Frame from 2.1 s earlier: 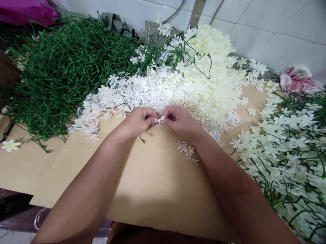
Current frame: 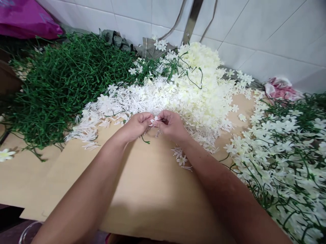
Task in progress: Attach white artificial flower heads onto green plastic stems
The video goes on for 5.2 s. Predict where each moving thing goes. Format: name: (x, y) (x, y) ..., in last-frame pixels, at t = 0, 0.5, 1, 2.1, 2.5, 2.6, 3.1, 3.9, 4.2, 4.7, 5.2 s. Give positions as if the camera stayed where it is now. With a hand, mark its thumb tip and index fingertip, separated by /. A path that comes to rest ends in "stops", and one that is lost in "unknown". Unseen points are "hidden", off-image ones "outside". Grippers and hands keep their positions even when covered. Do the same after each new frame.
green forked plastic stem: (143, 137) (146, 160) (138, 177) stops
white artificial flower head: (155, 121) (168, 149) (158, 161) stops
white artificial flower head: hidden hidden hidden (156, 92) (150, 101) (150, 106) (152, 108) (151, 107) (151, 106) (149, 108) (149, 111)
left hand: (157, 121)/(148, 126) (151, 158)/(146, 160) (155, 125)/(152, 131) (161, 95)/(162, 95) (148, 105)/(147, 105) (148, 108)/(146, 106) (153, 106)/(148, 111) (152, 104)/(148, 110) (152, 106)/(148, 109) (152, 106)/(147, 108) (150, 105)/(144, 109)
right hand: (147, 123)/(157, 122) (172, 134)/(167, 133) (163, 106)/(162, 108) (186, 87)/(190, 89) (156, 104)/(159, 103) (154, 106)/(156, 106) (155, 106)/(158, 106) (153, 105)/(156, 107) (154, 106)/(156, 108) (152, 108)/(155, 110) (155, 114)/(157, 117)

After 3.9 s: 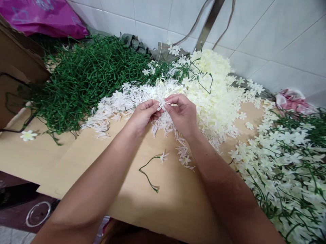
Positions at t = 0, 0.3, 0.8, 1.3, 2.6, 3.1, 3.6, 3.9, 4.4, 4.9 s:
green forked plastic stem: (143, 170) (143, 170) (143, 170) (143, 170) (173, 155) (155, 105) (158, 111) (157, 111) (146, 131) (145, 131)
white artificial flower head: (164, 157) (164, 157) (164, 157) (164, 157) hidden hidden (154, 128) (150, 132) (153, 130) (152, 134)
white artificial flower head: (162, 105) (162, 105) (160, 106) (160, 109) (193, 91) (170, 108) (165, 108) (163, 110) (158, 113) (160, 112)
left hand: (164, 103)/(159, 108) (163, 105)/(159, 107) (163, 105)/(158, 106) (161, 104)/(156, 107) (166, 150)/(169, 150) (164, 109)/(162, 110) (160, 111)/(158, 120) (159, 107)/(159, 119) (161, 107)/(153, 119) (160, 106)/(154, 120)
right hand: (164, 104)/(167, 105) (165, 104)/(167, 107) (163, 107)/(165, 109) (165, 112)/(167, 115) (184, 94)/(188, 88) (169, 107)/(172, 104) (166, 109)/(168, 107) (164, 110)/(166, 109) (158, 113)/(163, 112) (156, 116)/(165, 113)

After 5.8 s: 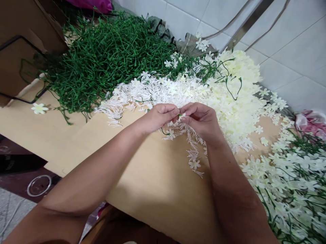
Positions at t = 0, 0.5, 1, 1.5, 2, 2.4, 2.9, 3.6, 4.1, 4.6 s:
white artificial flower head: (171, 135) (171, 136) (169, 139) (170, 138) (169, 137) (169, 139) (173, 141) (175, 132) (177, 131) (173, 131)
left hand: (188, 110)/(173, 121) (180, 113)/(172, 123) (182, 108)/(172, 120) (183, 107)/(174, 118) (183, 108)/(171, 118) (180, 112)/(172, 121) (181, 112)/(174, 120) (180, 109)/(173, 118) (175, 114)/(170, 119) (180, 107)/(171, 117)
right hand: (179, 121)/(186, 119) (175, 120)/(184, 120) (176, 119)/(180, 116) (182, 112)/(184, 114) (181, 112)/(184, 115) (178, 119)/(183, 119) (178, 117)/(184, 118) (179, 115)/(184, 116) (175, 117)/(183, 119) (177, 114)/(183, 116)

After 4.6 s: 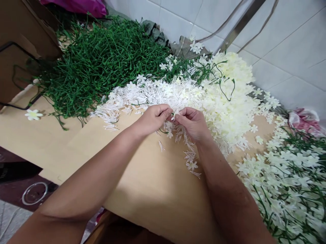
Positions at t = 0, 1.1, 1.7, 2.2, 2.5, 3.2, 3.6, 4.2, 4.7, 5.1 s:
white artificial flower head: hidden hidden hidden (180, 110) (169, 106) (169, 108) (174, 110) (175, 112) (174, 112) (175, 110)
thin white plastic stamen: hidden hidden hidden hidden hidden (191, 107) (181, 108) (177, 111) stops
left hand: (176, 109)/(168, 119) (180, 125)/(176, 127) (171, 121)/(170, 123) (184, 115)/(180, 111) (170, 106)/(168, 104) (170, 109)/(169, 106) (172, 111)/(171, 108) (172, 114)/(175, 111) (172, 114)/(175, 109) (172, 111)/(174, 105)
right hand: (173, 116)/(180, 118) outside/(297, 99) (204, 107)/(203, 108) (183, 109)/(187, 109) (178, 118)/(182, 114) (191, 102)/(196, 107) (181, 109)/(185, 108) (180, 113)/(180, 112) (179, 114)/(178, 115) (179, 111)/(183, 110)

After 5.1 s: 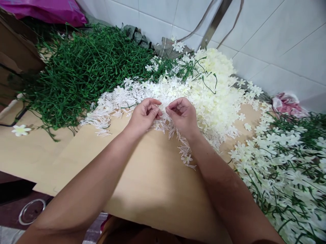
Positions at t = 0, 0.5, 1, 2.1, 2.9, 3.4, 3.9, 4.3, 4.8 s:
green forked plastic stem: (211, 88) (211, 88) (211, 88) (173, 110) (167, 106) (165, 110) (160, 121) stops
white artificial flower head: (163, 108) (164, 110) (219, 83) (178, 99) (174, 110) (170, 111) (173, 107) (172, 109) (168, 113)
thin white plastic stamen: (167, 108) (169, 108) hidden hidden hidden hidden (162, 147) stops
left hand: (161, 110)/(162, 104) (166, 110)/(159, 110) (163, 109)/(160, 111) (167, 111)/(169, 107) (161, 112)/(165, 108) (170, 110)/(168, 109) (164, 108)/(162, 108) (164, 111)/(165, 111) (163, 113)/(162, 116)
right hand: (167, 109)/(171, 108) (161, 111)/(167, 104) (211, 86)/(215, 88) (176, 98)/(182, 96) (174, 109)/(175, 109) (167, 112)/(172, 110) (172, 108)/(176, 106) (171, 111)/(174, 109) (162, 116)/(171, 115)

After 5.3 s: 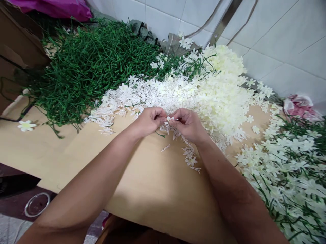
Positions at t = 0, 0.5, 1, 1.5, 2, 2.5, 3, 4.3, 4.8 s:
green forked plastic stem: (158, 131) (163, 129) (166, 126) (168, 127) (169, 128) (168, 124) (168, 124) (169, 116) (154, 110)
white artificial flower head: (169, 120) (176, 115) (176, 115) (173, 116) (172, 121) (172, 117) (172, 118) (174, 114) hidden
thin white plastic stamen: (166, 148) (166, 148) (166, 148) (166, 148) (166, 148) (166, 148) (166, 148) (166, 148) (163, 140)
left hand: (167, 120)/(164, 122) (173, 115)/(170, 123) (173, 112)/(168, 122) (170, 115)/(164, 123) (169, 116)/(165, 123) (170, 114)/(166, 122) (170, 115)/(165, 121) (172, 107)/(165, 117) (155, 93)/(154, 105)
right hand: (163, 124)/(173, 122) (174, 117)/(179, 115) (175, 118)/(179, 117) (170, 120)/(178, 120) (165, 124)/(175, 122) (169, 120)/(174, 118) (168, 120)/(176, 119) (173, 111)/(179, 111) (167, 138)/(166, 143)

